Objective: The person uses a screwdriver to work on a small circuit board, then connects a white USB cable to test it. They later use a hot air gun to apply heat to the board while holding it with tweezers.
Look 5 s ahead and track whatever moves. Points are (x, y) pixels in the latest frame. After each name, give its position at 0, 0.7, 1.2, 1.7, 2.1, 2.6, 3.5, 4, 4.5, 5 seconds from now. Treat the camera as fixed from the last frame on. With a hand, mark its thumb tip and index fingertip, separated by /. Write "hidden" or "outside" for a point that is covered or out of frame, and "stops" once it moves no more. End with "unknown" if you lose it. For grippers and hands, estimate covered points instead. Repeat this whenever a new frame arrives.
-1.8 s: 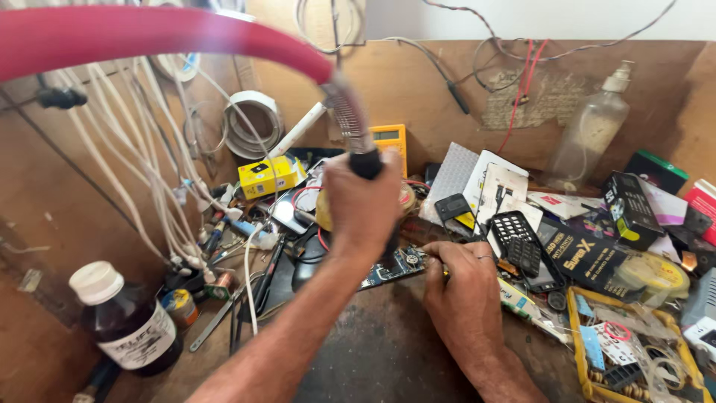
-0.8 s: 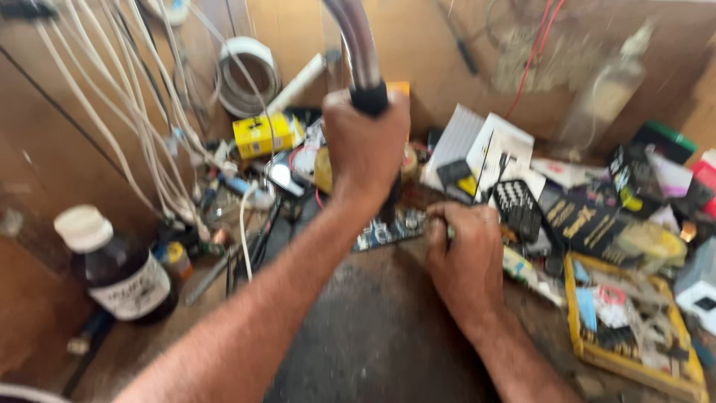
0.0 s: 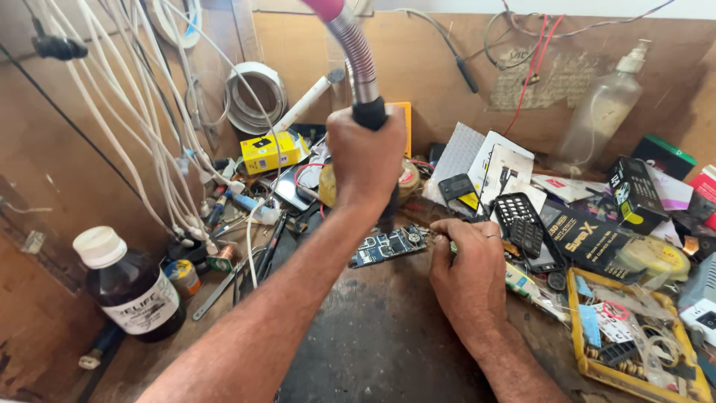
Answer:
hot air gun with black handle and red hose: (370, 115) (364, 120) (358, 124) (373, 126) (376, 128) (384, 122) (369, 120) (372, 133) (378, 128) (374, 124)
left hand: (392, 104)/(392, 132) (385, 108)/(385, 136) (384, 112)/(387, 142) (394, 115)/(396, 143) (396, 115)/(396, 145) (403, 108)/(401, 136) (392, 108)/(388, 135) (394, 121)/(390, 146) (400, 117)/(400, 146) (397, 110)/(397, 138)

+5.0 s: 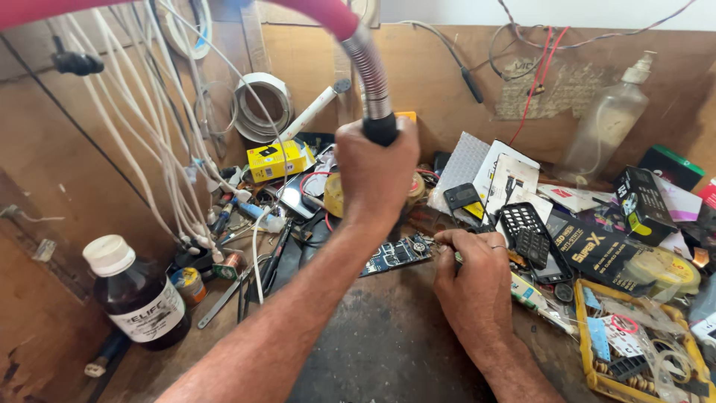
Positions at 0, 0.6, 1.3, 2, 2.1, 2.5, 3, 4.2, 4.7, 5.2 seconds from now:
hot air gun with black handle and red hose: (380, 131) (389, 138) (379, 135) (386, 130) (375, 134) (371, 133) (368, 140) (372, 128) (369, 129) (381, 131)
left hand: (404, 118)/(403, 145) (408, 124)/(404, 150) (401, 125)/(405, 153) (407, 119)/(404, 147) (402, 123)/(401, 150) (397, 123)/(397, 150) (392, 130)/(392, 157) (395, 115)/(396, 144) (397, 118)/(398, 147) (403, 122)/(402, 147)

